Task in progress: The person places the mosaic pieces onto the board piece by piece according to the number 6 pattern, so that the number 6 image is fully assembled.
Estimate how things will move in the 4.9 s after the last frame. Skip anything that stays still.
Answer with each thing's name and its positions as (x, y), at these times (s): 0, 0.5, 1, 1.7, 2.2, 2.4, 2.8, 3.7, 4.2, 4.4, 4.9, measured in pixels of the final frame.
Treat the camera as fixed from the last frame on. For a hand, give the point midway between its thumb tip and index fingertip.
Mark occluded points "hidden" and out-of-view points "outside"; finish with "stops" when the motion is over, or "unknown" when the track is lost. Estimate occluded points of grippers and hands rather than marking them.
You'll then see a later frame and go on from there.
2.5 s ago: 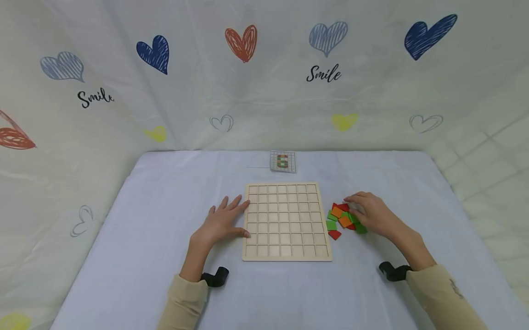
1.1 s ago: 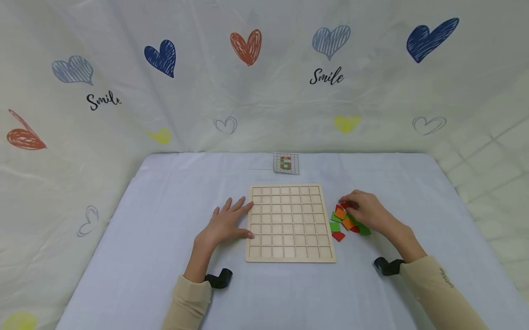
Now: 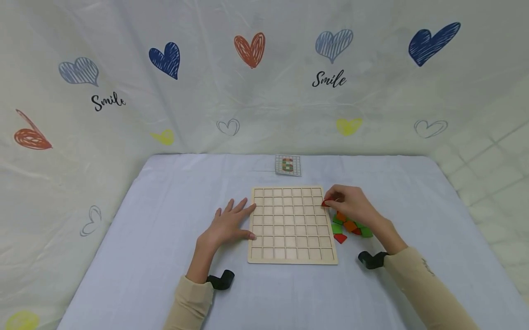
red quarter-circle mosaic tile: (324, 204) (318, 199) (309, 198) (297, 200) stops
right hand: (333, 204) (324, 201) (315, 201) (304, 199) (304, 199) (306, 200) (319, 201) (347, 216) (347, 215) (346, 214) (343, 215)

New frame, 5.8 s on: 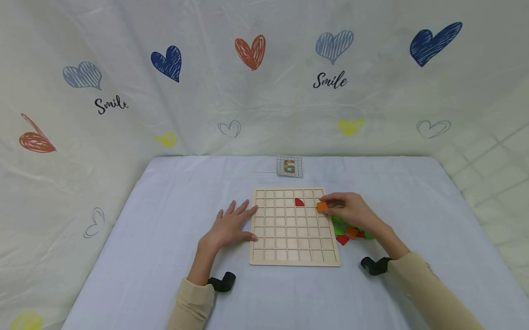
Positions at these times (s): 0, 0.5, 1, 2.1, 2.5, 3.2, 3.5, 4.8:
orange square mosaic tile: (322, 207) (311, 204) (300, 201) (289, 202) stops
right hand: (329, 208) (319, 204) (308, 202) (297, 203) (303, 203) (334, 210) (340, 213) (347, 213)

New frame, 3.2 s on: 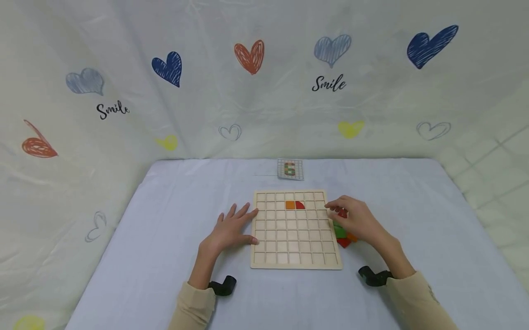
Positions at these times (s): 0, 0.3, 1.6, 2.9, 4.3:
red quarter-circle mosaic tile: (342, 214) (342, 214) (343, 211) (329, 212) (306, 205)
right hand: (335, 212) (341, 215) (348, 215) (339, 213) (312, 202)

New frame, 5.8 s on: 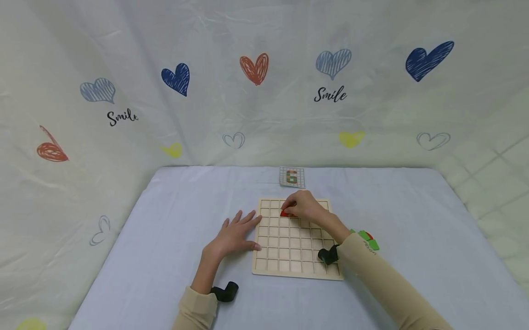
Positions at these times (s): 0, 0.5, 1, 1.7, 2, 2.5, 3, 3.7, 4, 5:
green square mosaic tile: (365, 236) (365, 236) (365, 236) (365, 236) (365, 236) (365, 236) (363, 236) (362, 236) (361, 235) (348, 229)
right hand: (291, 211) (291, 212) (297, 208) (325, 215) (338, 223) (355, 237) (364, 242) (364, 239) (363, 239) (356, 230)

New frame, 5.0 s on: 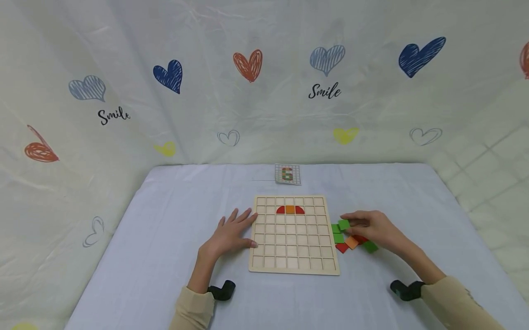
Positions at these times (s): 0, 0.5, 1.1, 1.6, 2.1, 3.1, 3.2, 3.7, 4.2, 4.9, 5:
green square mosaic tile: (344, 225) (332, 223) (315, 222) (302, 221) (293, 219) (280, 218) stops
right hand: (351, 226) (339, 224) (323, 224) (310, 223) (300, 220) (288, 220) (288, 220) (290, 220) (297, 222) (325, 227) (333, 229)

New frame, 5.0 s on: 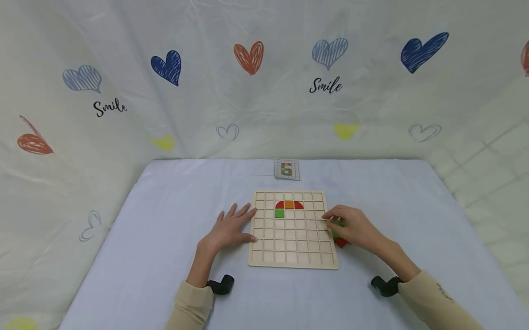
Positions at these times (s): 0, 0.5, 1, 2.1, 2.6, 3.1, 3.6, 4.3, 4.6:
orange square mosaic tile: (351, 236) (351, 236) (351, 237) (350, 232) (345, 230) (334, 228) (324, 227) (303, 223) (295, 223)
right hand: (332, 224) (351, 235) (356, 239) (355, 236) (349, 232) (340, 229) (330, 228) (310, 225) (301, 224)

